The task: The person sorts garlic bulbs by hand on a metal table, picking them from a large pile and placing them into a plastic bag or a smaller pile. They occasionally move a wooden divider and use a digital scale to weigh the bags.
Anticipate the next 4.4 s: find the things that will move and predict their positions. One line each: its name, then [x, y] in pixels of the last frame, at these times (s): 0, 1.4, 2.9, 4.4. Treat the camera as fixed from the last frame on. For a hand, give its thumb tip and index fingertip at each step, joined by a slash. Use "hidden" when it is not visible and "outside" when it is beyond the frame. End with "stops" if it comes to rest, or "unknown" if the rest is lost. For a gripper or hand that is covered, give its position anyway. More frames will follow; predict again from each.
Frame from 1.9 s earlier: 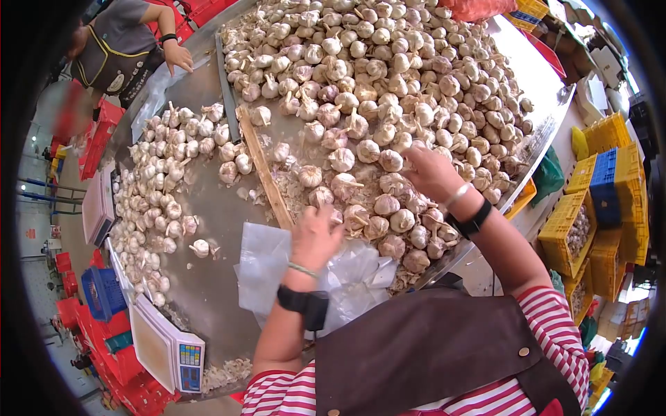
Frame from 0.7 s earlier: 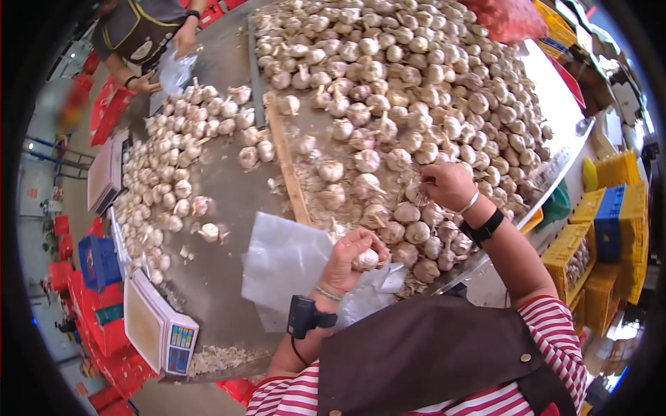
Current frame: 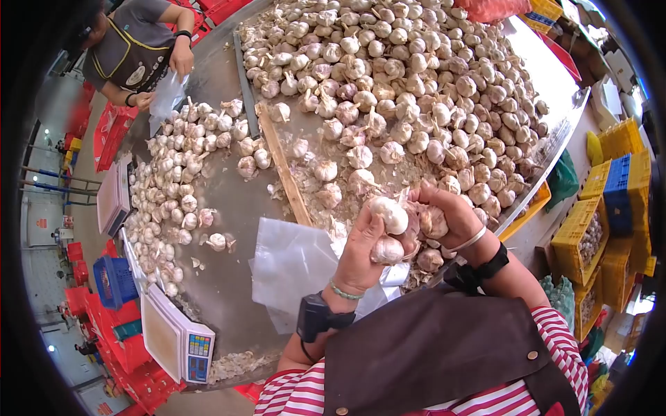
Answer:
handful of garlic bulbs: hidden [371, 193] [285, 231] hidden
left hand: [376, 216]/[396, 202] [377, 220]/[379, 197] [230, 232]/[265, 206] [330, 201]/[333, 188]
right hand: [419, 189]/[407, 202] [493, 197]/[491, 189] [464, 226]/[464, 195] [406, 200]/[405, 190]

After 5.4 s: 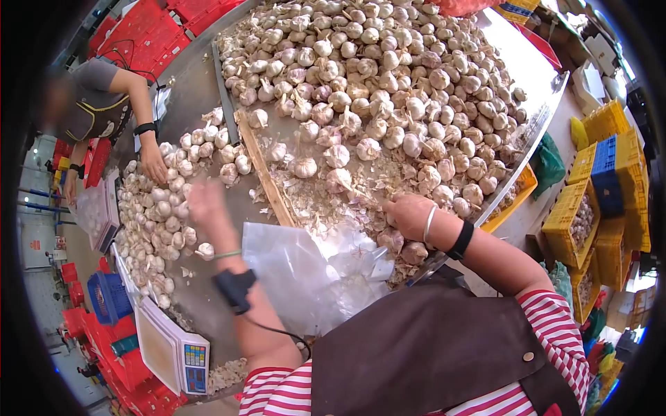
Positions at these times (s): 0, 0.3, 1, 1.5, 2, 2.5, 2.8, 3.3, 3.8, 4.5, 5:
white garlic bulb: [393, 212] [449, 169] hidden hidden hidden hidden hidden hidden hidden hidden hidden
handful of garlic bulbs: hidden [344, 178] [393, 234] [379, 273] [375, 289] [292, 232] hidden hidden hidden hidden hidden
white garlic bulb: hidden hidden [428, 207] [397, 206] [369, 262] hidden hidden hidden hidden hidden hidden
handful of garlic bulbs: hidden hidden hidden hidden hidden hidden hidden [419, 228] [391, 208] [402, 255] hidden
left hand: [216, 188]/[210, 181] [351, 185]/[340, 166] [387, 242]/[391, 227] [377, 252]/[401, 234] [377, 250]/[404, 258] [287, 236]/[277, 222] [153, 225]/[169, 210] [425, 244]/[425, 230] [380, 206]/[392, 196] [381, 228]/[417, 230] [217, 188]/[198, 187]
right hand: [400, 218]/[389, 208] [458, 171]/[437, 154] [433, 205]/[429, 199] [395, 211]/[391, 192] [364, 266]/[358, 246] [414, 193]/[397, 198] [457, 184]/[443, 190] [456, 219]/[454, 207] [474, 197]/[468, 182] [406, 274]/[396, 225] [452, 223]/[449, 206]

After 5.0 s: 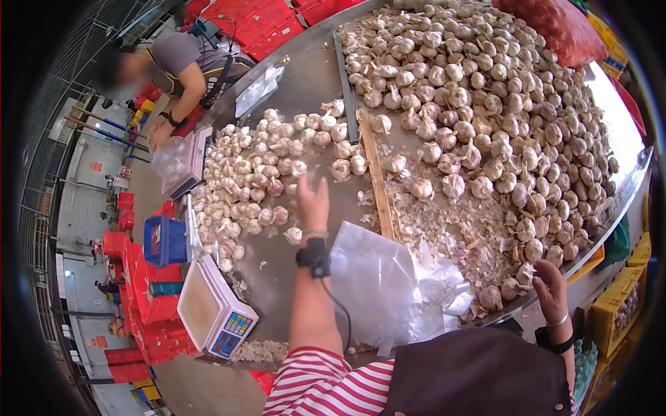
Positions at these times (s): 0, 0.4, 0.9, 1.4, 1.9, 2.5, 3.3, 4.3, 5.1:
pale garlic bulb: [341, 170] [344, 171] [359, 191] hidden hidden hidden hidden hidden hidden
white garlic bulb: [358, 164] [358, 164] [364, 200] hidden hidden hidden hidden hidden hidden
pair of garlic bulbs: hidden hidden hidden hidden [419, 186] [329, 163] hidden hidden hidden
handful of garlic bulbs: hidden hidden hidden hidden hidden hidden [521, 277] [449, 285] hidden
left hand: [327, 180]/[305, 173] [352, 174]/[339, 159] [364, 190]/[358, 174] [323, 158]/[317, 148] [423, 186]/[419, 171] [336, 168]/[325, 152] [508, 293]/[518, 284] [420, 258]/[470, 260] [534, 225]/[533, 190]
right hand: [534, 281]/[536, 263] [533, 275]/[536, 266] [530, 274]/[532, 270] [528, 274]/[532, 271] [532, 274]/[535, 272] [538, 258]/[546, 242] [540, 262]/[540, 253] [497, 279]/[502, 241] [593, 188]/[603, 157]

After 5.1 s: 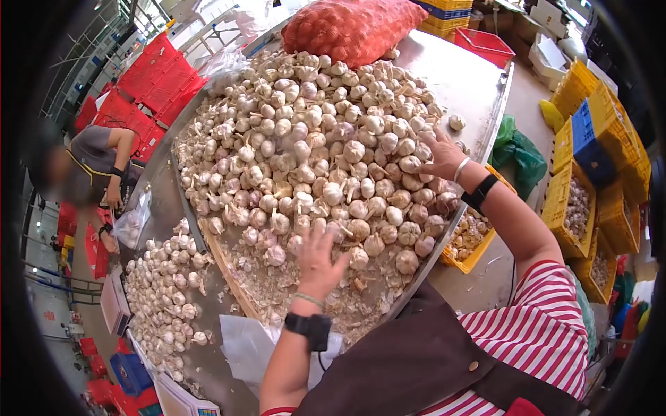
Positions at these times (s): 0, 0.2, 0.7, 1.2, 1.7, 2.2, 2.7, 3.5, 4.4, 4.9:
handful of garlic bulbs: hidden hidden hidden hidden hidden hidden hidden [321, 270] [324, 309] [267, 300]
tan garlic bulb: hidden hidden hidden hidden hidden hidden hidden [413, 215] [370, 223] hidden
left hand: [350, 256]/[333, 227] [378, 231]/[363, 205] [306, 251]/[284, 244] [345, 219]/[326, 213] [395, 233]/[385, 216] [382, 280]/[378, 261] [328, 288]/[323, 271] [320, 254]/[323, 251] [297, 289]/[338, 280] [232, 301]/[260, 275]
right hand: [420, 172]/[421, 132] [410, 164]/[406, 120] [379, 244]/[341, 203] unknown

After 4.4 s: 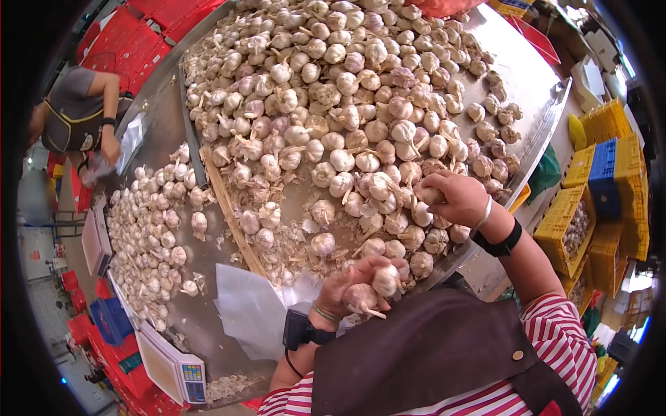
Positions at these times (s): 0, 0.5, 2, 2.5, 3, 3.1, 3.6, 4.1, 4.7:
handful of garlic bulbs: [373, 289] [299, 269] hidden hidden hidden hidden hidden hidden hidden
handful of garlic bulbs: hidden hidden hidden hidden hidden hidden [420, 239] [379, 305] [317, 297]
left hand: [344, 263]/[389, 255] [250, 267]/[293, 236] [451, 295]/[446, 258] [425, 224]/[431, 209] [381, 238]/[378, 236] [398, 240]/[395, 234] [411, 247]/[418, 233] [382, 307]/[405, 286] [269, 283]/[315, 267]
right hand: [432, 214]/[423, 191] [357, 224]/[347, 188] [460, 281]/[447, 261] [519, 230]/[512, 216] [448, 188]/[452, 178] [448, 185]/[452, 173] [470, 184]/[457, 185] [434, 225]/[432, 215] [401, 261]/[389, 238]

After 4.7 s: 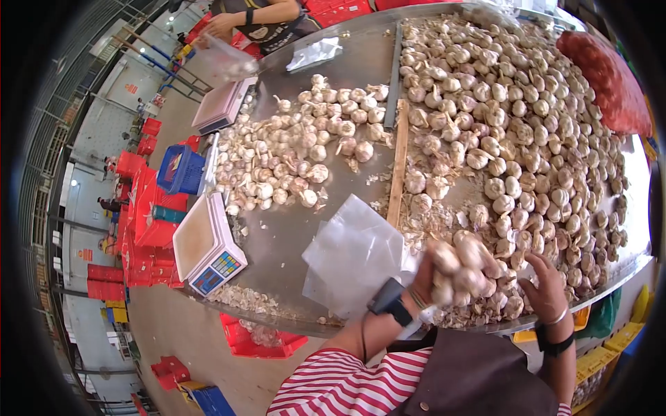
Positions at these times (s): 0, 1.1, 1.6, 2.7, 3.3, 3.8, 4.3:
pale garlic bulb: hidden hidden hidden [512, 306] [533, 298] hidden hidden
handful of garlic bulbs: hidden hidden hidden hidden hidden [460, 292] [446, 274]
left hand: [427, 233]/[474, 245] [503, 247]/[504, 246] [513, 291]/[518, 283] [441, 219]/[443, 207] [467, 297]/[472, 289] [472, 284]/[483, 282] [426, 244]/[456, 248]
right hand: [523, 285]/[529, 260] [576, 316]/[587, 302] [550, 301]/[558, 293] [512, 309]/[517, 300] [531, 299]/[523, 289] [504, 310]/[509, 301] [477, 289]/[498, 245]

